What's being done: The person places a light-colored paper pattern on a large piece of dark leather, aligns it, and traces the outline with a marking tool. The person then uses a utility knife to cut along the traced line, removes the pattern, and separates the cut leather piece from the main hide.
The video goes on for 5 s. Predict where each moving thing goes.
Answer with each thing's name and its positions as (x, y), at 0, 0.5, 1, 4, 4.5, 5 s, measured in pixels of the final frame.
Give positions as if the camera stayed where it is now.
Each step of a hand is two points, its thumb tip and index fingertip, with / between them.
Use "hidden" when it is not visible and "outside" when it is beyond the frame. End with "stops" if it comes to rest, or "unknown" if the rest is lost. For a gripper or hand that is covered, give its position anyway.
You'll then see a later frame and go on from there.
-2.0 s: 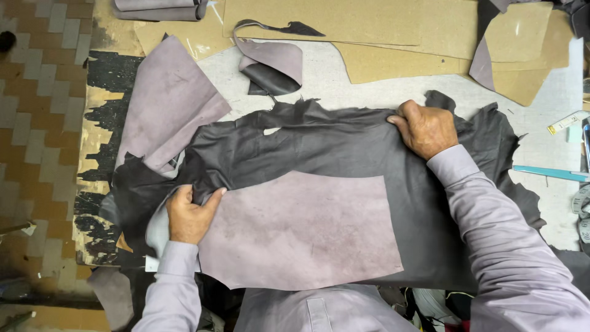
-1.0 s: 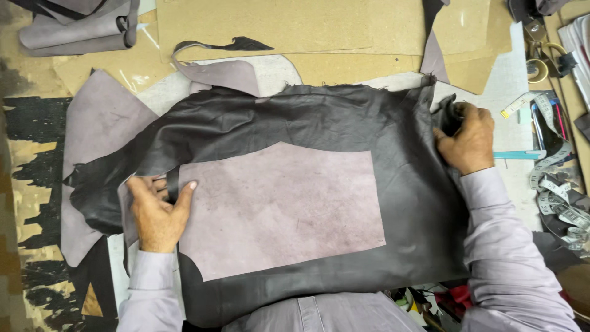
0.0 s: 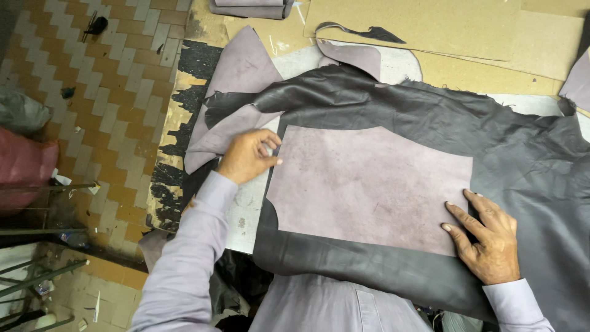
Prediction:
large dark leather hide: (442, 143) (464, 192) stops
left hand: (280, 163)/(277, 146) (287, 182)/(284, 162) (294, 175)/(292, 154) unknown
right hand: (444, 226)/(449, 205) (461, 206)/(455, 184) (473, 193)/(470, 171) outside outside outside

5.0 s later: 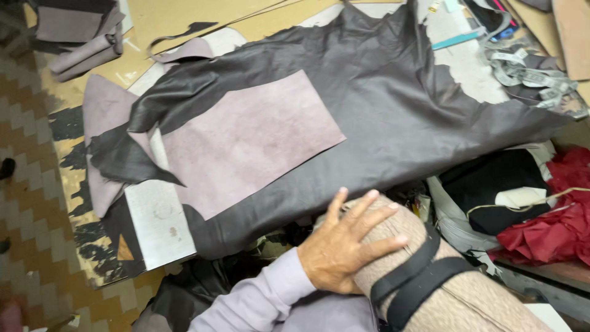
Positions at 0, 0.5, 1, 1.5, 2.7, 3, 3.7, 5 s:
large dark leather hide: (355, 124) (355, 124) (355, 124) (332, 101) (290, 77) (286, 72) (318, 94) (273, 87)
beige fleece roll with black strap: (429, 277) (79, 107) (52, 113) (37, 122) stops
left hand: (371, 287)/(393, 232) (51, 184)/outside (66, 180)/(18, 166) (159, 170)/(147, 152) (175, 178)/(175, 162) (159, 168)/(156, 153) (252, 171)/(216, 137) (247, 182)/(213, 147)
right hand: (560, 297)/(557, 274) (192, 145)/(169, 85) (318, 168)/(315, 156) (339, 151)/(336, 137) (352, 153)/(350, 140) (347, 153)/(346, 138) (336, 120)/(335, 98) (254, 60)/(259, 51)

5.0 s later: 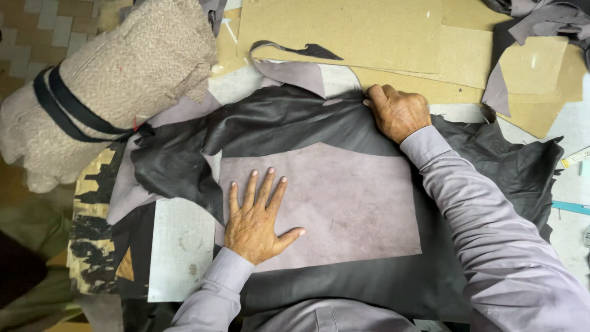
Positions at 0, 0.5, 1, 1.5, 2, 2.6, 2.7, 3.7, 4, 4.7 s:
large dark leather hide: (378, 148) (414, 315) stops
pale mauve pattern piece: (321, 206) (321, 206) (321, 206) (321, 206) (312, 220) (294, 221) (293, 222) (293, 230) (297, 232) (311, 238)
left hand: (303, 231)/(282, 178) (300, 228)/(280, 174) (298, 227)/(276, 174) (289, 221)/(270, 174) (285, 224)/(268, 177) (284, 230)/(267, 184) (285, 231)/(267, 184) (286, 237)/(268, 190) stops
right hand: (365, 101)/(375, 95) (334, 173)/(329, 136) (362, 227)/(370, 198) (383, 240)/(396, 222) (395, 241)/(398, 236) (341, 267)/(335, 266) (341, 267)/(336, 266) (344, 281)/(336, 276) (344, 284)/(336, 278) (387, 203)/(393, 199)

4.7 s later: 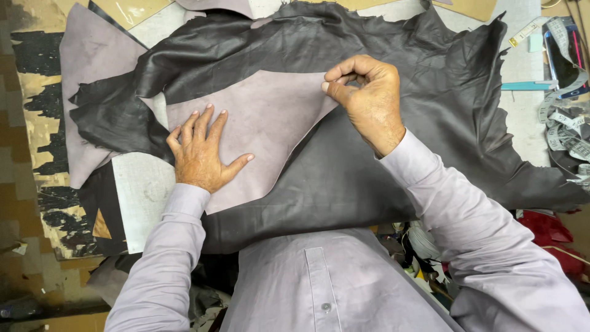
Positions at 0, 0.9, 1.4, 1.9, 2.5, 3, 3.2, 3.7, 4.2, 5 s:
pale mauve pattern piece: (254, 134) (265, 131) (255, 118) (255, 120) (261, 128) (268, 133) (271, 135) (276, 133) (277, 125) (273, 125)
left hand: (253, 159)/(224, 114) (256, 158)/(227, 114) (242, 153)/(228, 113) (239, 154)/(228, 114) (250, 155)/(227, 115) (252, 155)/(228, 116) (253, 155)/(230, 116) (255, 158)/(233, 119) (248, 156)/(233, 119) (250, 158)/(231, 118)
right hand: (324, 86)/(327, 79) (335, 108)/(337, 103) (321, 47)/(321, 41) (319, 47)/(319, 41) (324, 63)/(326, 57) (348, 98)/(348, 93) (360, 111)/(360, 105) (364, 96)/(365, 92) (354, 74)/(352, 70) (355, 77)/(353, 74)

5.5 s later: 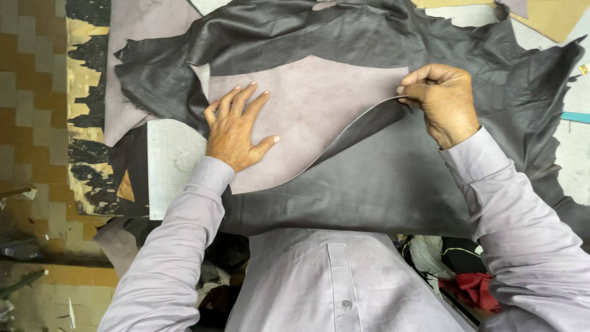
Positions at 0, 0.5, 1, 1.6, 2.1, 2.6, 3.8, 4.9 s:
pale mauve pattern piece: (309, 115) (301, 115) (300, 127) (302, 128) (305, 121) stops
left hand: (277, 142)/(266, 95) (276, 143)/(264, 98) (273, 146)/(260, 100) (271, 145)/(259, 99) (271, 143)/(259, 96) (268, 135)/(254, 91) (218, 106)/(210, 83) (261, 127)/(237, 94)
right hand: (402, 85)/(405, 82) (380, 46)/(384, 41) (394, 106)/(394, 101) (413, 153)/(409, 148) (308, 156)/(340, 98) (318, 150)/(352, 96) (317, 144)/(349, 90) unknown

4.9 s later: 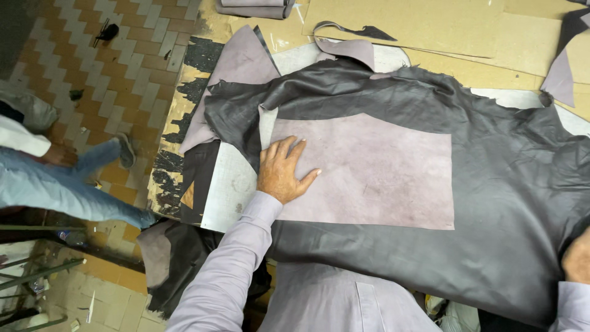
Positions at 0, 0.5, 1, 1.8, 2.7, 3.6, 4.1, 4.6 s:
large dark leather hide: hidden hidden (460, 171) (465, 184) (436, 137) (461, 174) stops
light blue utility knife: hidden hidden hidden (524, 128) (440, 84) (399, 114) (409, 210) (405, 211)
left hand: (318, 172)/(303, 141) (319, 171)/(303, 142) (320, 172)/(305, 141) (324, 167)/(311, 140) (375, 189)/(362, 149) (376, 189)/(361, 148) (351, 172)/(341, 148) (278, 175)/(276, 158)

